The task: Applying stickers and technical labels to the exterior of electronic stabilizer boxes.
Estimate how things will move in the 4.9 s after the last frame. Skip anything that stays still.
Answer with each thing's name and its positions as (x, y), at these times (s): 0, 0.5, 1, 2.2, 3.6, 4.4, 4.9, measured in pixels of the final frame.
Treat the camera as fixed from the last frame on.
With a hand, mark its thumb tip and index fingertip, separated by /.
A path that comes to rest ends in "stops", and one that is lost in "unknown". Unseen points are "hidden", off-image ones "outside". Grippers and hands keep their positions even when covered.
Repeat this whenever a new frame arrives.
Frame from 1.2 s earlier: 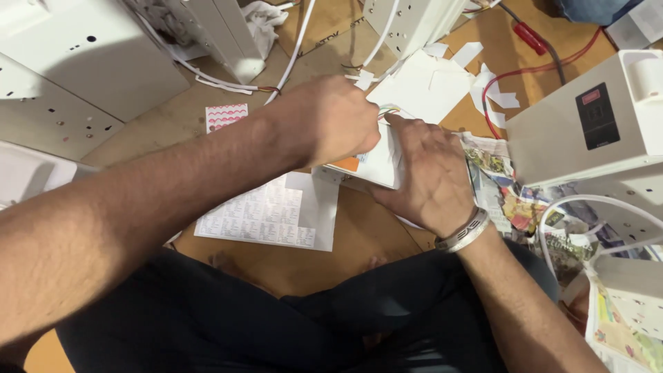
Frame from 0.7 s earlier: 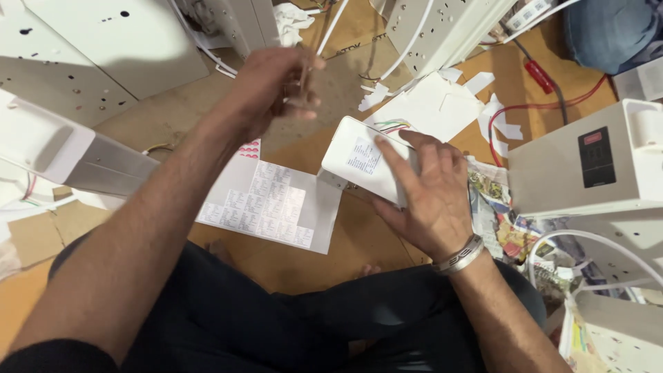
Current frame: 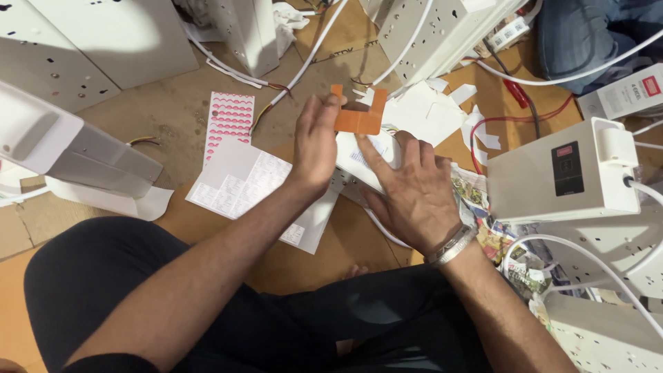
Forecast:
white stabilizer box: (368, 166) (374, 163) (383, 156) (478, 156) (487, 123) (390, 179) (390, 179)
orange U-shaped card: (358, 117) (353, 109) (352, 106) (315, 179) (322, 177) (322, 157) (321, 152)
left hand: (330, 101)/(342, 103) (324, 97)/(336, 101) (322, 96)/(337, 96) (298, 162)/(300, 169) (307, 158)/(307, 165) (259, 162)/(253, 144) (256, 126)/(249, 101)
right hand: (366, 194)/(362, 136) (365, 207)/(380, 151) (349, 215)/(363, 146) (472, 155)/(498, 143) (469, 135)/(517, 105) (339, 163)/(333, 151) (340, 161)/(333, 157)

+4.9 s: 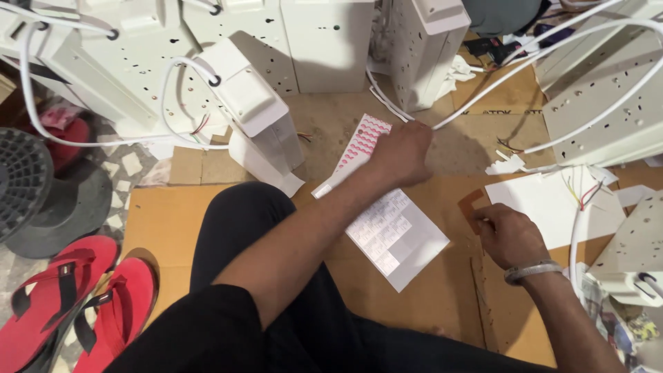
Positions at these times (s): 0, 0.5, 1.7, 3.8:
orange U-shaped card: (473, 207) (464, 213) (340, 256) (340, 256)
white stabilizer box: (254, 107) (264, 116) stops
curled white backing paper: (267, 172) (267, 172) (267, 172) (58, 265)
left hand: (422, 162)/(425, 140) (230, 119)/(276, 83) (200, 122)/(167, 83) (95, 170)/(100, 157)
right hand: (483, 223)/(476, 217) (470, 230)/(471, 224) (376, 229)/(383, 214) (401, 245)/(408, 232)

